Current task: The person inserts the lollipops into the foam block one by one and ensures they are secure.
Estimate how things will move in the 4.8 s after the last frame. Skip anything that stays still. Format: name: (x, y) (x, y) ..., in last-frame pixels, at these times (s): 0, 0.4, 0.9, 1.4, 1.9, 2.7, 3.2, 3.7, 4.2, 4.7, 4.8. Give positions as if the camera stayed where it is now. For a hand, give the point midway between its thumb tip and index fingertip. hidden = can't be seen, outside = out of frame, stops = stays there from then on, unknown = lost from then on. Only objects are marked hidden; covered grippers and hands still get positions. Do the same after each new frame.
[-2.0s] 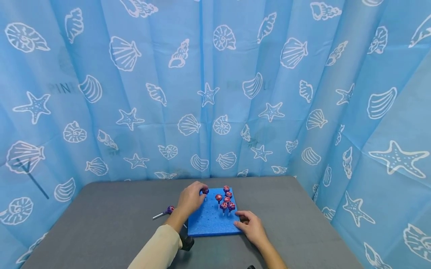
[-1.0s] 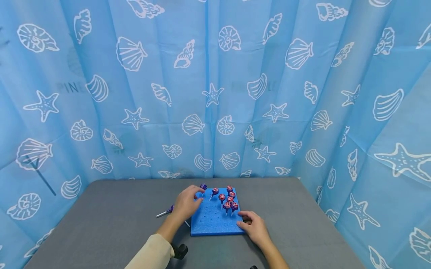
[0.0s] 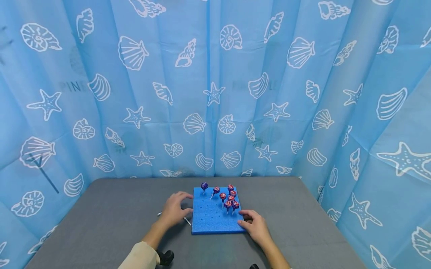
purple and red wrapped lollipop: (188, 221) (188, 221) (188, 221) (180, 212) (181, 212) (181, 209) (183, 201) (182, 198) (189, 217) stops
left hand: (197, 203) (192, 207) (188, 212) (186, 212) (184, 212) (184, 209) (185, 201) (183, 197) (186, 200) (191, 207) (192, 209)

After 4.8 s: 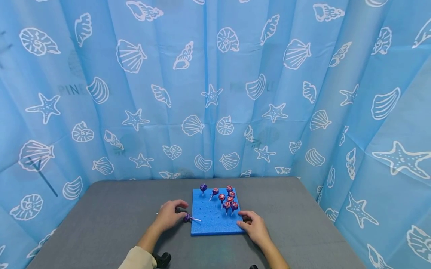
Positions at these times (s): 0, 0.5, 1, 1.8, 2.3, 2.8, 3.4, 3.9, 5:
purple and red wrapped lollipop: (188, 218) (188, 217) (188, 214) (190, 204) (192, 200) (195, 199) (205, 195) (207, 198) (207, 199)
left hand: (191, 210) (194, 216) (193, 213) (194, 204) (198, 199) (202, 197) (212, 195) (214, 198) (205, 202)

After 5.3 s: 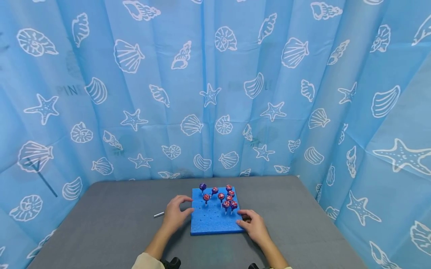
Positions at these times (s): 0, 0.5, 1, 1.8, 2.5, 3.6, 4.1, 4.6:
purple and red wrapped lollipop: (160, 214) (160, 214) (160, 214) (172, 209) (175, 202) (187, 199) (193, 203) (195, 204)
left hand: (197, 205) (188, 208) (181, 209) (179, 210) (184, 204) (194, 202) (201, 204) (203, 206)

